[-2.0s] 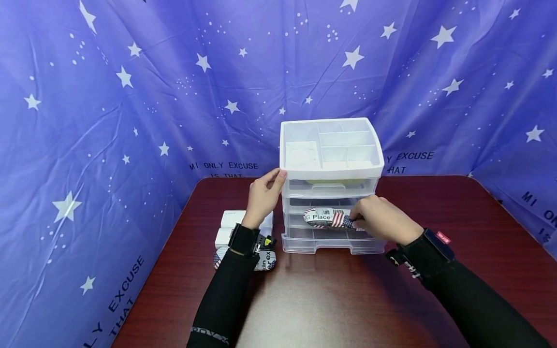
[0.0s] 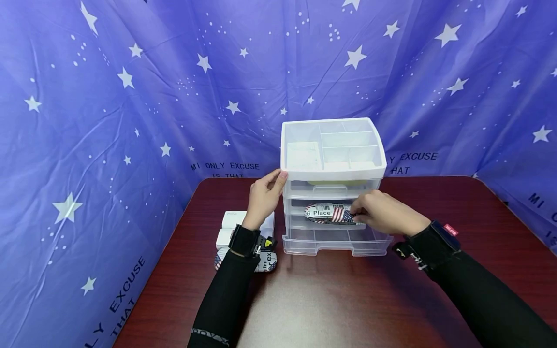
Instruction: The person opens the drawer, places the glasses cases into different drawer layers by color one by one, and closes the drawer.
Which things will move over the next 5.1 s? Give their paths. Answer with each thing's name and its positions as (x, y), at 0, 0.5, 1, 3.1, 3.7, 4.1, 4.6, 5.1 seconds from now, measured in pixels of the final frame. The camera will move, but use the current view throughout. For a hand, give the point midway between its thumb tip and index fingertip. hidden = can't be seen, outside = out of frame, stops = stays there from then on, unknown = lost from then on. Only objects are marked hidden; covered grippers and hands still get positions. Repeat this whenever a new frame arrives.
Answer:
flag and newsprint patterned glasses case: (246, 261) (246, 261) (246, 261) (246, 261) (246, 261) (248, 261) (248, 259) (245, 240)
left hand: (291, 171) (291, 171) (291, 171) (270, 231) (261, 263) (259, 262) (257, 261) (252, 243)
right hand: (362, 222) (369, 209) (393, 188) (386, 178) stops

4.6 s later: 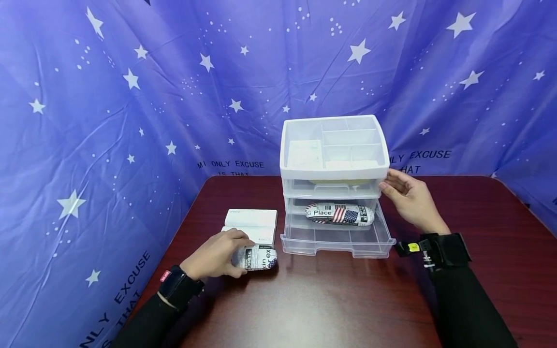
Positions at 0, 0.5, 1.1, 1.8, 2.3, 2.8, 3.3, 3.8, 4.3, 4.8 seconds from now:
flag and newsprint patterned glasses case: (247, 257) (243, 239) (264, 213) (308, 210) (324, 214) (334, 222) (341, 226) (345, 232) stops
left hand: (256, 259) (251, 241) (273, 216) (311, 210) (326, 216) (343, 225) (351, 226) (358, 225) (353, 226) (349, 228)

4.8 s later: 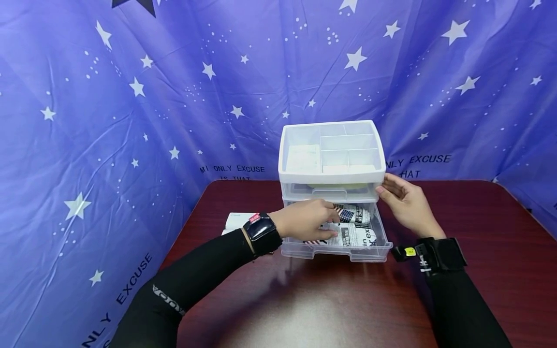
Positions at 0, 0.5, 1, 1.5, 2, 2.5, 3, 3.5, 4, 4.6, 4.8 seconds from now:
flag and newsprint patterned glasses case: (339, 237) (339, 237) (339, 237) (339, 237) (339, 237) (339, 237) (338, 231) (338, 227) (337, 222) (335, 217) (336, 216)
clear plastic drawer: (334, 241) (334, 241) (334, 241) (333, 241) (333, 241) (333, 241) (333, 238) (333, 233) (332, 228) (331, 223) (330, 221)
left hand: (346, 231) (349, 234) (356, 253) (354, 257) (348, 252) (348, 248) (346, 244) (347, 239) (344, 232) (343, 224) (342, 222)

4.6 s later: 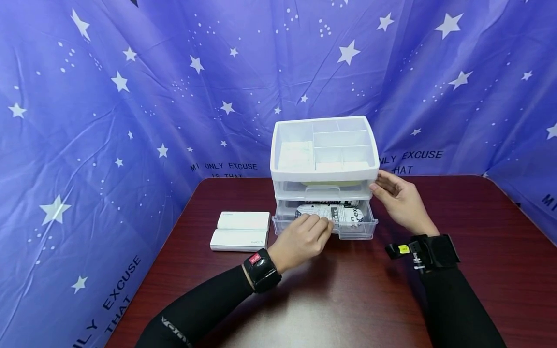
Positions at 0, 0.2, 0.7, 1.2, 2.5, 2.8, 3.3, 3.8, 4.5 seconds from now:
flag and newsprint patterned glasses case: (329, 216) (329, 215) (328, 210) (328, 207) stops
clear plastic drawer: (325, 221) (324, 219) (323, 215) (323, 212) (323, 206) stops
left hand: (337, 223) (336, 221) (336, 216) (336, 211) (336, 205) (335, 205) (335, 205) (338, 220) (336, 224)

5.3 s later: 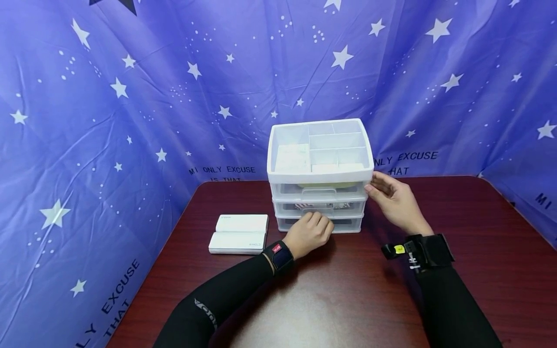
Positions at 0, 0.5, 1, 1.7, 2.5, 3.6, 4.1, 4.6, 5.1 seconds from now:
clear plastic drawer: (319, 224) (319, 225) (320, 227) (320, 229) (320, 233) (320, 239) (320, 242) (321, 244) (321, 246)
left hand: (334, 224) (336, 222) (335, 224) (334, 227) (335, 233) (334, 242) (335, 247) (335, 252) (335, 256)

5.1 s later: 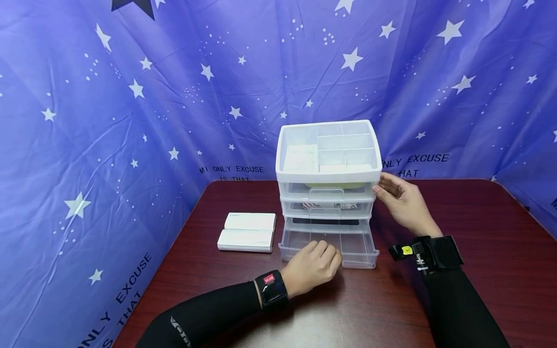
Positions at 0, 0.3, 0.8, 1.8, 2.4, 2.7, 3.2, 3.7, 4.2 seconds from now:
left hand: (342, 255) (343, 258) (345, 264) (332, 261) (296, 239) (278, 235) (263, 242) stops

